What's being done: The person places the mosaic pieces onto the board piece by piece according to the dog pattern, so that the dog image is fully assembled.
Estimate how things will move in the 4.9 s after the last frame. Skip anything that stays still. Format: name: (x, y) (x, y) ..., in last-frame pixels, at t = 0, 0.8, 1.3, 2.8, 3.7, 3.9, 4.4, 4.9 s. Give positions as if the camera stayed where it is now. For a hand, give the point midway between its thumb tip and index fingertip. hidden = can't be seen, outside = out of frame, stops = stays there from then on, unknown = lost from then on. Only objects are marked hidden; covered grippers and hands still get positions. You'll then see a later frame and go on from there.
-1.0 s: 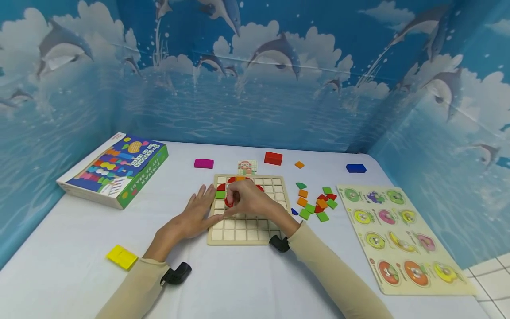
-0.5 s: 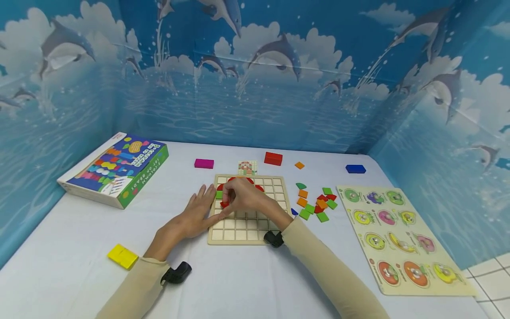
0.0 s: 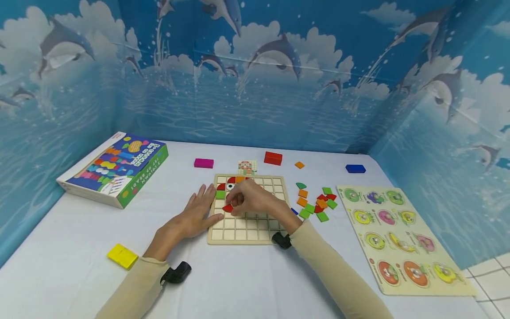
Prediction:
right hand: (237, 209) (231, 207) stops

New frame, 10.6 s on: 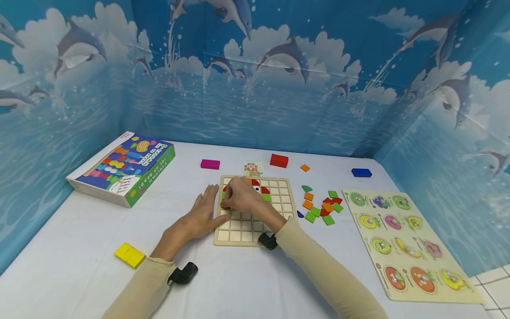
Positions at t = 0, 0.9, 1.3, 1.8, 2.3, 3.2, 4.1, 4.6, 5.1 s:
red quarter-circle tile: (328, 201) (328, 201) (328, 201) (328, 201) (328, 201) (328, 201) (335, 204) (334, 202) (284, 199)
right hand: (233, 206) (232, 201) (234, 203) (237, 207) (233, 204) (323, 195) (342, 206) (340, 206) (285, 197)

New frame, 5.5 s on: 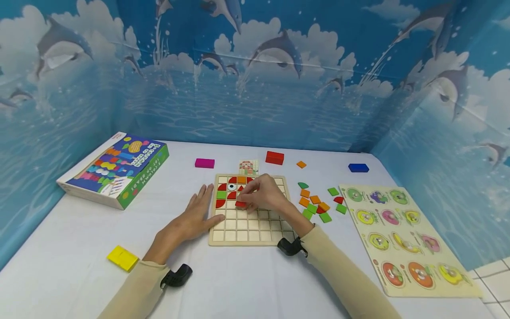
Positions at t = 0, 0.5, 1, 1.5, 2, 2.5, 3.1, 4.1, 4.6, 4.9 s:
red quarter-circle tile: (241, 205) (234, 202) stops
right hand: (246, 199) (241, 199) (242, 208) (240, 206) (240, 204) (237, 205) (236, 204) (312, 191) stops

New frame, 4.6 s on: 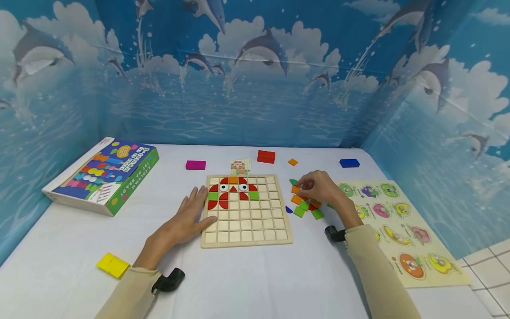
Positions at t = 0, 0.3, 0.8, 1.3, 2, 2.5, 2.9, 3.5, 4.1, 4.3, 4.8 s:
orange square tile: (296, 190) (296, 190) (273, 192) (234, 204) stops
right hand: (304, 191) (305, 191) (282, 188) (243, 201) (243, 203) (254, 199) (286, 189) (308, 194) (312, 196) (312, 197) (320, 200)

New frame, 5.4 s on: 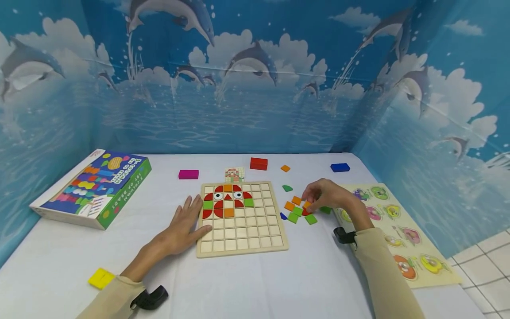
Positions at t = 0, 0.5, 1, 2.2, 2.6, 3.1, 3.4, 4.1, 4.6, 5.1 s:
red quarter-circle tile: (306, 213) (306, 212) (303, 211) (245, 210) (241, 211) stops
right hand: (313, 206) (313, 208) (313, 212) (250, 207) (246, 209) (250, 212) (248, 214) (248, 211) (249, 209) (284, 194)

